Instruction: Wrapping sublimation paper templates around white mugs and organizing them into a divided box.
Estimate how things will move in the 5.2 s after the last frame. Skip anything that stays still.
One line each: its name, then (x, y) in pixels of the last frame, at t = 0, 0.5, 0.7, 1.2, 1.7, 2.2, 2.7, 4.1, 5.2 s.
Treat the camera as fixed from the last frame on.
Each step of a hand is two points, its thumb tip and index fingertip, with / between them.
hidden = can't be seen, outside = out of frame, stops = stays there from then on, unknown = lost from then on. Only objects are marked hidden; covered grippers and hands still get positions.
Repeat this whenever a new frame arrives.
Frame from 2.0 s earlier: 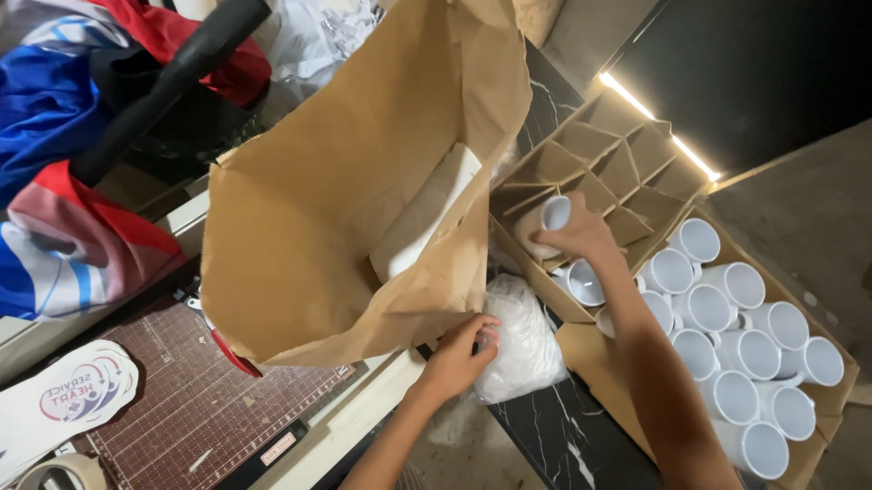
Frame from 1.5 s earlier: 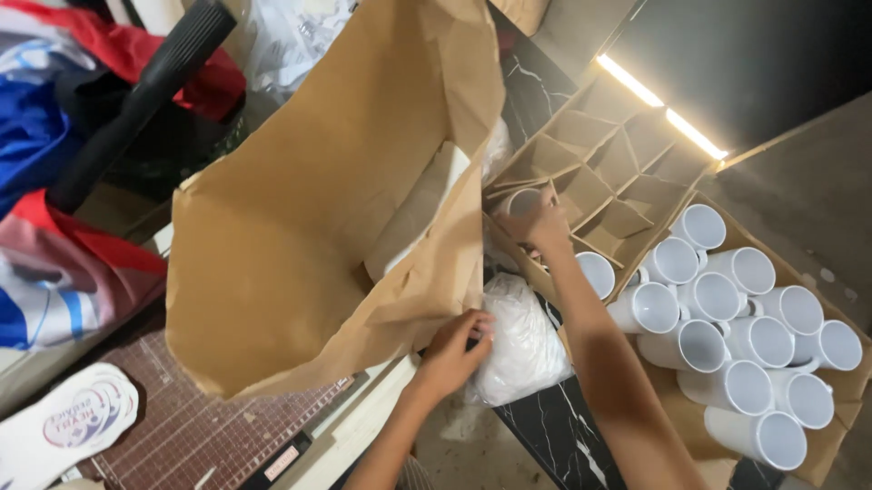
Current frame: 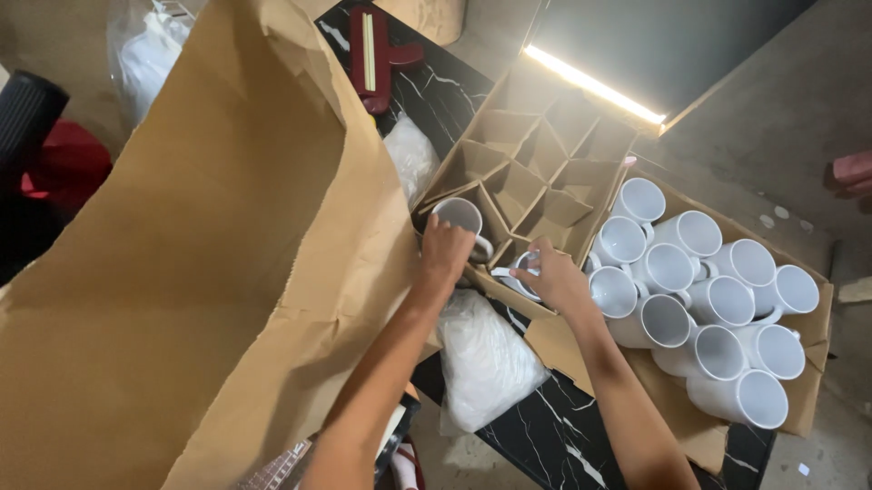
white mug wrapped in paper: (459, 222) (481, 212) (473, 214) (483, 234) stops
white mug wrapped in paper: (526, 274) (543, 263) (539, 251) (545, 252) (543, 257) (534, 254) (541, 249) (509, 270) (509, 270)
left hand: (458, 239)/(460, 247) (464, 217)/(458, 221) (455, 215)/(456, 222) (475, 250)/(478, 253) (459, 221)/(455, 202) (451, 221)/(451, 218) (449, 220)/(445, 224) outside outside
right hand: (512, 272)/(533, 251) (516, 274)/(525, 247) (530, 266)/(527, 244) (548, 279)/(546, 267) (552, 285)/(549, 281) (544, 280)/(542, 275) (515, 270)/(531, 252) (410, 250)/(423, 233) (431, 241)/(423, 210)

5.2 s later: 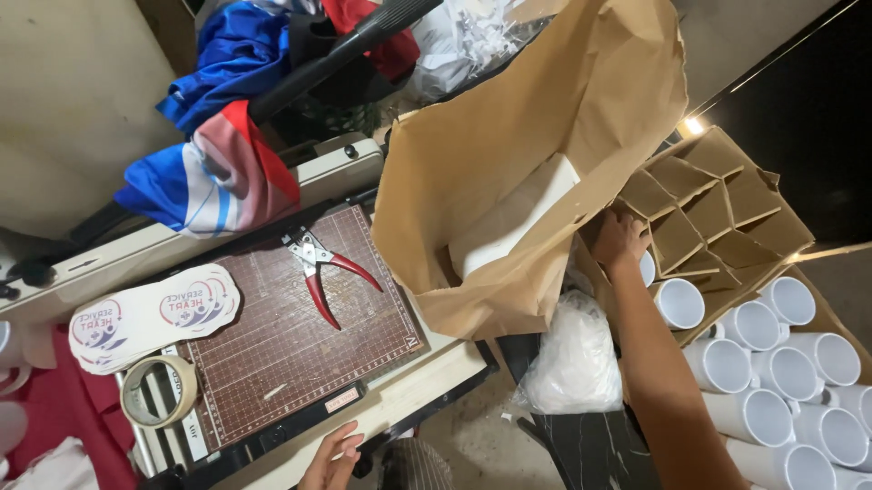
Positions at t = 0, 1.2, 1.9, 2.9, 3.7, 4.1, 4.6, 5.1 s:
white mug wrapped in paper: (677, 304) (677, 304) (680, 300) (674, 304) (670, 292) (688, 302) (643, 307) hidden
left hand: (350, 443)/(351, 428) (321, 462)/(323, 442) (315, 460)/(318, 437) (326, 467)/(329, 445) (333, 467)/(339, 442) (345, 479)/(345, 454) outside/(291, 479) outside
right hand: (595, 241)/(606, 212) (604, 249)/(603, 240) (656, 312)/(663, 306) (643, 316)/(649, 319) (656, 291)/(665, 287) (650, 297)/(674, 310) (606, 300)/(627, 287) unknown

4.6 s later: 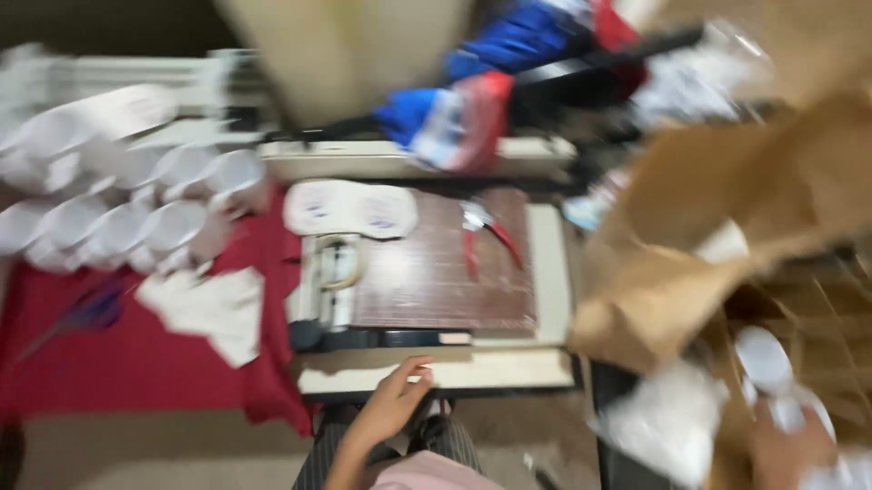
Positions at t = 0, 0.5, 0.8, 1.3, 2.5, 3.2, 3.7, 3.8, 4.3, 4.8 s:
white mug: (181, 234) (181, 234) (181, 234) (181, 234) (118, 234) (59, 314) (22, 300) (7, 302) outside outside
printed sublimation paper template: hidden hidden hidden hidden (82, 192) (82, 192) (151, 193) (160, 194) (41, 204) outside
left hand: (428, 378)/(429, 361) (254, 349)/(259, 331) outside (63, 348)/(82, 335) (62, 284)/(82, 270) (22, 295)/(66, 296) outside/(6, 289) outside outside outside

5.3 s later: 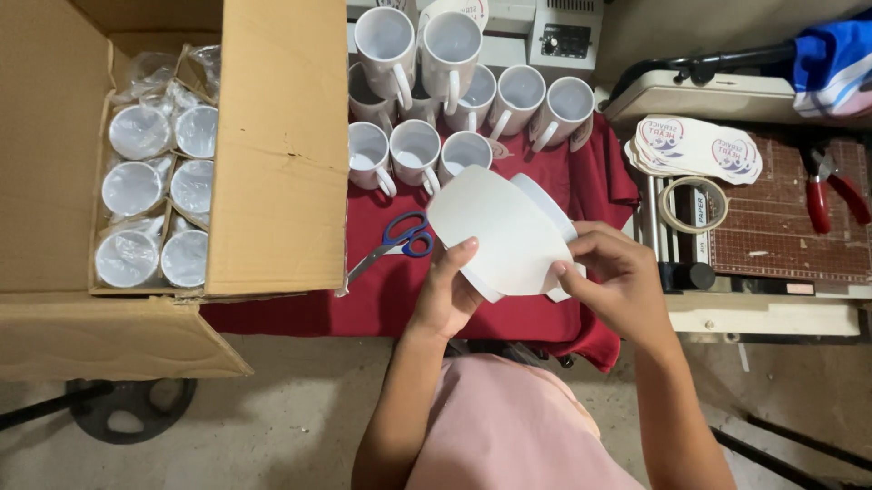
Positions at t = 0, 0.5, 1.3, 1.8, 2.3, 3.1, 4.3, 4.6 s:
white mug: (518, 237) (518, 242) (516, 242) (518, 259) (525, 265) (533, 271) (509, 269) (506, 268)
printed sublimation paper template: (500, 233) (507, 232) (505, 236) (498, 254) (533, 273) (538, 324) (510, 320) (518, 326)
left hand: (469, 243)/(482, 215) (461, 234)/(501, 227) (449, 246)/(494, 228) (437, 255)/(496, 242) (512, 325)/(466, 226) (521, 342)/(496, 242) (508, 340)/(469, 254) (513, 347)/(466, 256)
right hand: (558, 266)/(560, 260) (556, 272)/(564, 257) (542, 292)/(574, 226) (540, 314)/(561, 270) (592, 320)/(551, 256) (546, 334)/(548, 314) (562, 314)/(564, 287) (551, 320)/(563, 290)

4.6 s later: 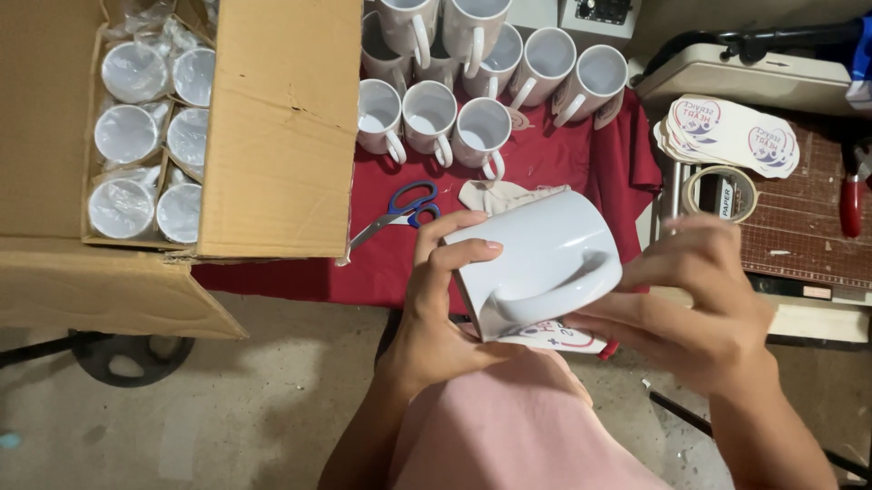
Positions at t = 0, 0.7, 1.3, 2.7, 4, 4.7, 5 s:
white mug: (533, 263) (524, 256) (517, 254) (507, 280) (525, 255) (747, 394) outside
printed sublimation paper template: (550, 335) (536, 350) (530, 339) (501, 289) (513, 287) (732, 381) outside
left hand: (531, 344)/(490, 248) (528, 331)/(483, 243) (528, 317)/(471, 234) (460, 277)/(463, 241) (513, 286)/(480, 236) (687, 323)/(694, 339) (868, 348)/(871, 362)
right hand: (575, 321)/(594, 291) (571, 317)/(572, 284) (562, 295)/(556, 281) (616, 283)/(624, 270) (567, 297)/(558, 251) (807, 480)/(854, 379) outside

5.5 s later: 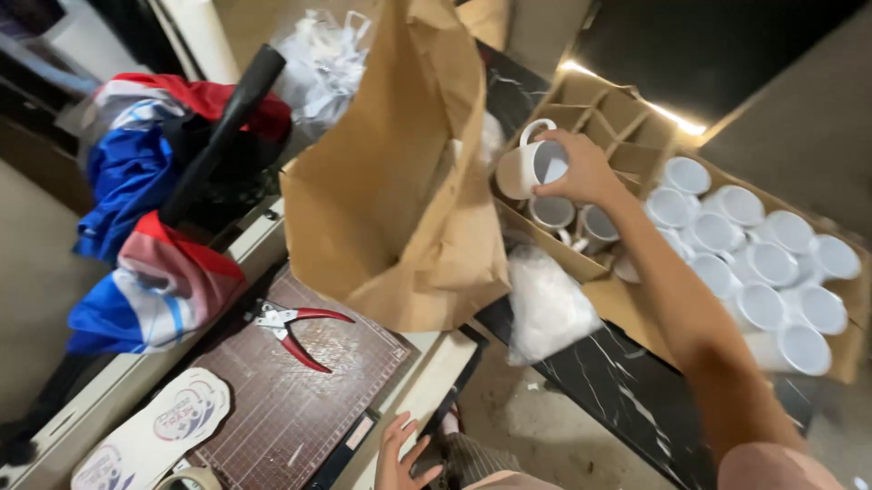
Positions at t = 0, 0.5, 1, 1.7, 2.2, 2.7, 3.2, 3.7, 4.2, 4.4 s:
white mug: (531, 167) (513, 166) (512, 174) (513, 174) (517, 177) (527, 168) (530, 153) (535, 168) stops
left hand: (391, 423)/(404, 413) (374, 439)/(370, 434) (394, 423)/(386, 416) (407, 432)/(399, 421) (417, 420)/(407, 409) (538, 189)/(519, 173) (542, 148)/(515, 145) (540, 147)/(517, 129) (536, 142)/(513, 127) (540, 136)/(513, 123)
right hand: (536, 186)/(546, 136) (519, 194)/(506, 151) (510, 198)/(498, 158) (527, 160)/(521, 159) (527, 167)/(520, 159) (538, 163)/(530, 156) (545, 159)/(537, 151) (545, 152)/(537, 141) (584, 154)/(585, 136) (599, 174)/(600, 159)

